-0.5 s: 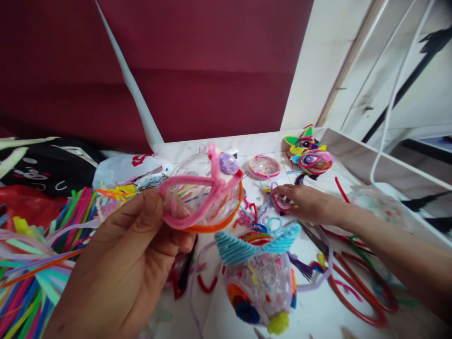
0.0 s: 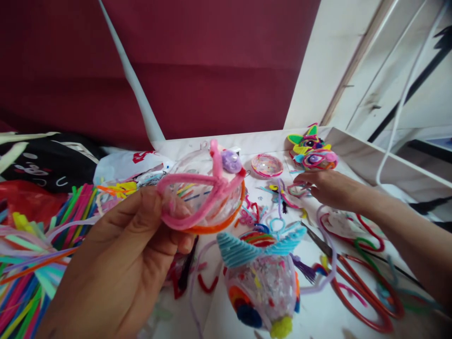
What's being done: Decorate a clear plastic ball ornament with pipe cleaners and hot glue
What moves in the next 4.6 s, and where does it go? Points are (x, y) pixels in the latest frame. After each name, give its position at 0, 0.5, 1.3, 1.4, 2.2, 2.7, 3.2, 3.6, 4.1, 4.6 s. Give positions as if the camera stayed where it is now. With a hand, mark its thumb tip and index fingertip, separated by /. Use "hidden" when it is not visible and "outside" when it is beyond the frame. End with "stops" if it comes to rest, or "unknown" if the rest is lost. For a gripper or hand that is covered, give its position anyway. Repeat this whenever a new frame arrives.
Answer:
clear ball with pink and orange pipe cleaners: (205, 191) (197, 187) (195, 186) (193, 188) (183, 183) (118, 163) (63, 149) hidden hidden (90, 177)
tangle of light blue and pink pipe cleaner scraps: (263, 221) (263, 222) (261, 199) (261, 198) (259, 201) (242, 202) (236, 206) (239, 195) (252, 200) (246, 220)
left hand: (162, 190)/(176, 193) (153, 192)/(160, 201) (148, 189)/(160, 198) (144, 188)/(155, 200) (129, 192)/(137, 203) unknown
right hand: (312, 188)/(291, 187) (279, 223)/(257, 221) (274, 184)/(270, 187) (274, 183)/(271, 185) (258, 200)/(257, 196) (248, 200)/(234, 189) (242, 205)/(230, 202) (242, 176)/(239, 171) (240, 170)/(243, 173) (271, 182)/(268, 184)

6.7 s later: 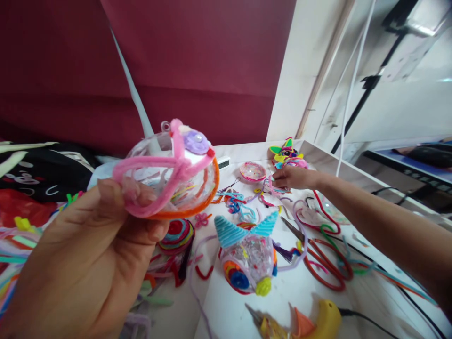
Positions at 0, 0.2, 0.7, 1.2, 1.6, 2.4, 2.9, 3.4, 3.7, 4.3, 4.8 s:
clear ball with pink and orange pipe cleaners: (172, 173) (171, 173) (195, 184) (190, 188) (196, 186) (190, 181) (186, 177) (182, 180) (181, 184) (140, 189) (131, 188)
ball ornament with blue striped ears: (248, 258) (248, 258) (248, 258) (248, 258) (248, 258) (248, 258) (248, 258) (248, 258) (249, 263) (238, 260) (238, 263)
left hand: (118, 197)/(105, 204) (139, 179)/(114, 196) (160, 185)/(164, 196) (166, 183)/(174, 196) (168, 185)/(166, 194) (153, 183)/(157, 189) (141, 187)/(150, 195) (124, 187)/(144, 203) (123, 190)/(140, 205) (58, 196)/(90, 222) (50, 194)/(69, 227)
right hand: (271, 186)/(285, 187) (272, 181)/(282, 180) (275, 194)/(274, 191) (271, 199)/(266, 200) (278, 194)/(276, 187) (277, 198)/(274, 193) (278, 189)/(276, 187) (285, 270)/(272, 232) (272, 301)/(256, 227) (255, 273)/(241, 225) (255, 279)/(236, 227)

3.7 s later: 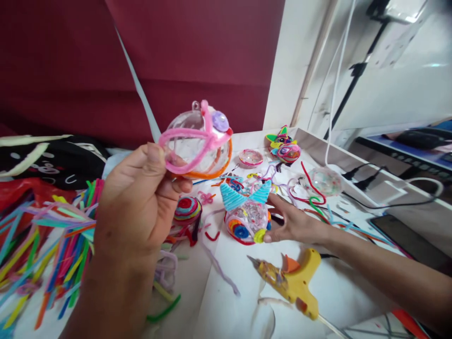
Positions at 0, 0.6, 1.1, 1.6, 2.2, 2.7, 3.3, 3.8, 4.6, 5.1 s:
clear ball with pink and orange pipe cleaners: (198, 144) (178, 137) (173, 136) (165, 136) (146, 126) (112, 116) (101, 113) (121, 118) (114, 116) (115, 115)
ball ornament with blue striped ears: (247, 218) (238, 216) (237, 218) (238, 217) (249, 164) (218, 151) (191, 169) (189, 176) stops
left hand: (160, 147)/(174, 154) (133, 140)/(153, 154) (129, 139)/(143, 155) (117, 134)/(137, 152) (90, 129)/(117, 144) (48, 123)/(77, 138) (43, 119)/(70, 136) (64, 122)/(94, 139) (55, 122)/(84, 138) (56, 123)/(90, 138)
right hand: (266, 242)/(253, 196) (252, 225)/(240, 196) (252, 227)/(237, 197) (254, 223)/(241, 196) (278, 166)/(264, 151) (231, 150)/(231, 145) (201, 162)/(201, 159) (196, 167)/(194, 166) (197, 168)/(194, 167) (200, 164)/(197, 164)

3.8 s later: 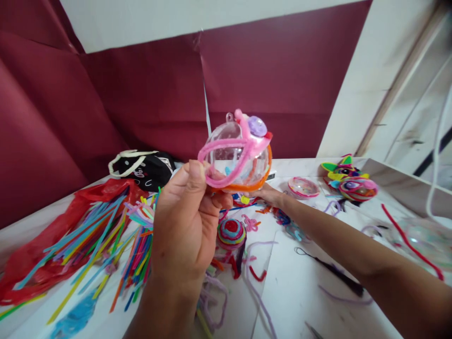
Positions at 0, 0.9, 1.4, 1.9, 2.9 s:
left hand: (199, 157)/(217, 172) (197, 157)/(214, 172) (196, 158)/(217, 173) (194, 158)/(213, 172) (187, 160)/(214, 178)

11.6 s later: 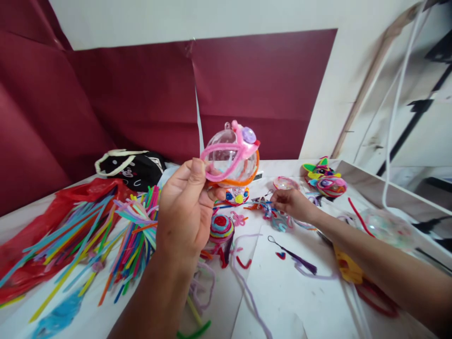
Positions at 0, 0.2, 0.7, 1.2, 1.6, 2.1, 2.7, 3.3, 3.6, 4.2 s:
clear ball with pink and orange pipe cleaners: (232, 157) (235, 158) (242, 160) (255, 191) (256, 204) (261, 221) (267, 230) (277, 237) stops
short dark blue pipe cleaner: (271, 203) (275, 203) (292, 208) (296, 210) (305, 213) (311, 214) (317, 228) (356, 267) (365, 286) (354, 288)
left hand: (202, 158)/(214, 167) (207, 158)/(216, 170) (222, 158)/(223, 169) (245, 190)/(237, 195) (252, 205)/(244, 210) (255, 219)/(248, 226) (262, 228)/(258, 237) (270, 233)/(263, 244) stops
right hand: (271, 204)/(274, 207) (272, 202)/(278, 206) (285, 205)/(295, 207) (291, 212)/(294, 209) (299, 210)/(306, 212) (306, 223)/(304, 212) (313, 233)/(307, 226) (364, 270)/(330, 264) (375, 289)/(337, 280) (368, 286)/(335, 282)

